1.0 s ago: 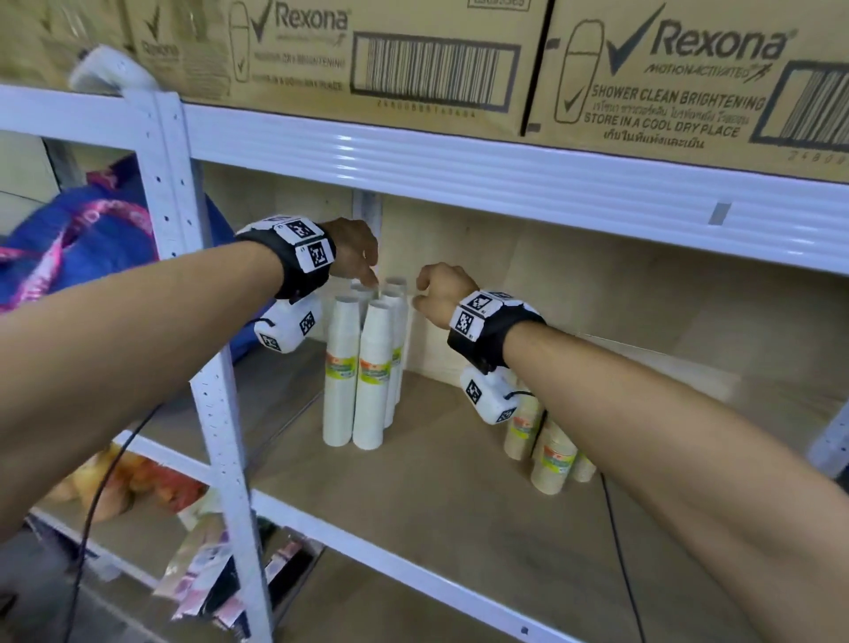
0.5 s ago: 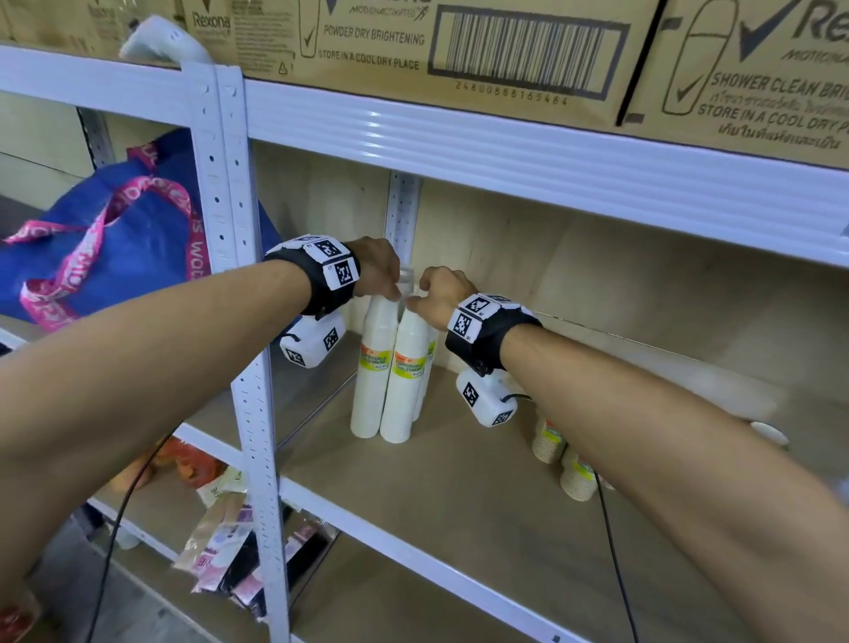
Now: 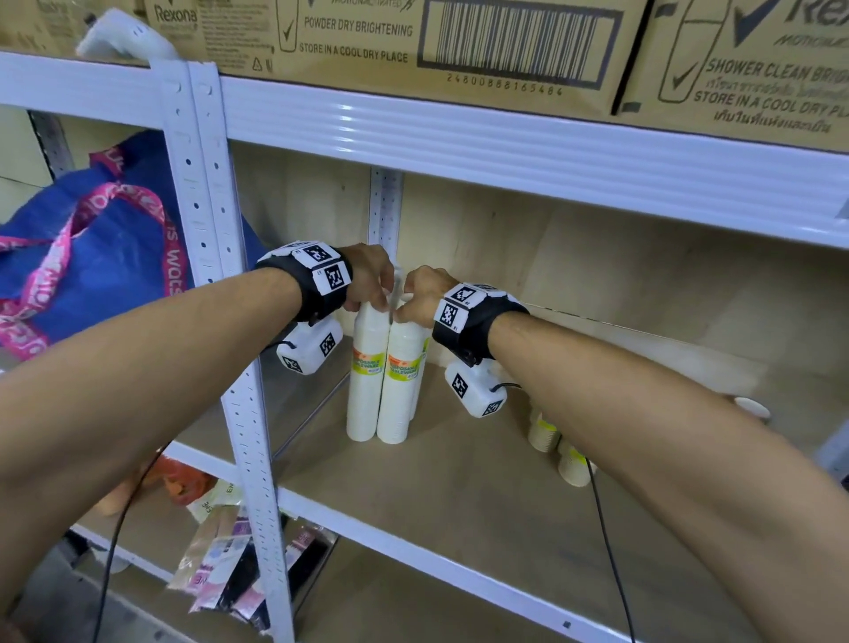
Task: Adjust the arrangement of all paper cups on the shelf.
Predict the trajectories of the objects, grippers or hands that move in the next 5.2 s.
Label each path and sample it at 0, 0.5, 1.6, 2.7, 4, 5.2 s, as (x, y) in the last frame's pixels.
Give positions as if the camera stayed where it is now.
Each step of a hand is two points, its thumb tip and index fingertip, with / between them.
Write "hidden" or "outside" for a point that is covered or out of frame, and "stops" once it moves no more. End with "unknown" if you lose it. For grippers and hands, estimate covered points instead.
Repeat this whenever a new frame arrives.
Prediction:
tall white paper cup stack: (367, 367) (404, 368) (492, 329) (491, 326) (502, 276) (502, 276)
tall white paper cup stack: (401, 371) (440, 372) (519, 341) (529, 279) stops
tall white paper cup stack: (381, 366) (381, 366) (381, 366) (381, 366) (382, 350) (477, 332)
tall white paper cup stack: (418, 371) (418, 371) (418, 371) (418, 371) (412, 352) (507, 342)
left hand: (383, 312)/(388, 298) (425, 301)/(430, 289) (507, 280)/(516, 265) (501, 277)/(507, 251) (396, 299)/(392, 276) (490, 290)/(488, 265)
right hand: (395, 316)/(408, 294) (436, 316)/(453, 299) (526, 301)/(536, 292) (532, 289)/(538, 264) (405, 304)/(417, 287) (502, 298)/(517, 282)

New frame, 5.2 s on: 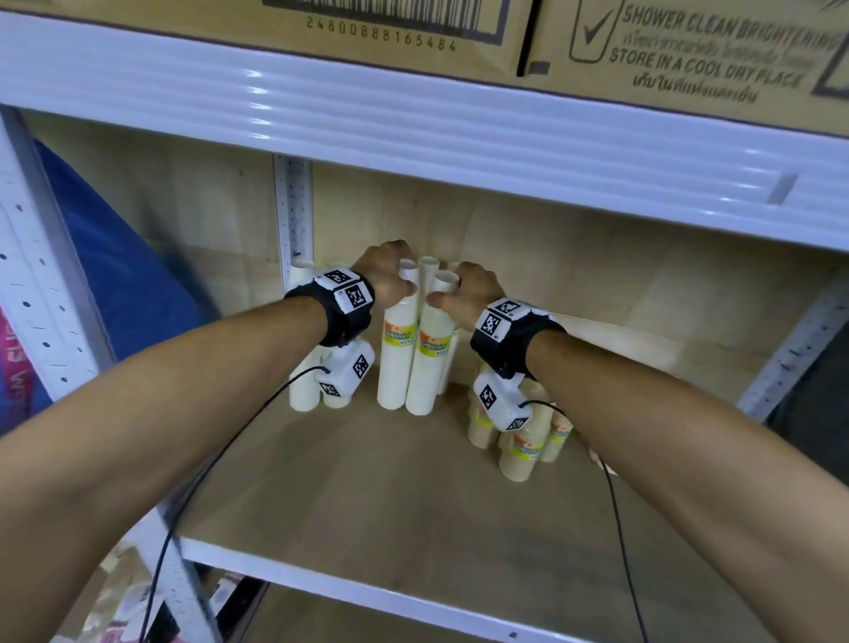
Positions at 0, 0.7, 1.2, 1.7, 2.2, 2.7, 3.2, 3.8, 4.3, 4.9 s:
tall white paper cup stack: (397, 339) (415, 333) (413, 334) (395, 348) stops
tall white paper cup stack: (302, 355) (302, 355) (302, 355) (302, 355) (302, 355) (300, 335) (312, 337) (383, 347) (412, 353) (413, 359)
tall white paper cup stack: (336, 365) (336, 365) (336, 365) (336, 365) (336, 365) (330, 331) (344, 340) (416, 360) (447, 362) (447, 368)
left hand: (414, 286)/(411, 258) (429, 290)/(428, 266) (429, 286)/(422, 260) (401, 226)/(390, 198) (322, 249)/(298, 214) (316, 288)/(296, 263) (331, 286)/(315, 269) (412, 294)/(388, 281) (431, 306)/(417, 288) (430, 312)/(417, 284)
right hand: (428, 295)/(443, 275) (439, 302)/(455, 278) (442, 291)/(461, 276) (407, 243)/(432, 226) (333, 270)/(360, 248) (323, 289)/(341, 275) (339, 284)/(362, 273) (408, 291)/(433, 272) (439, 304)/(462, 279) (436, 315)/(459, 295)

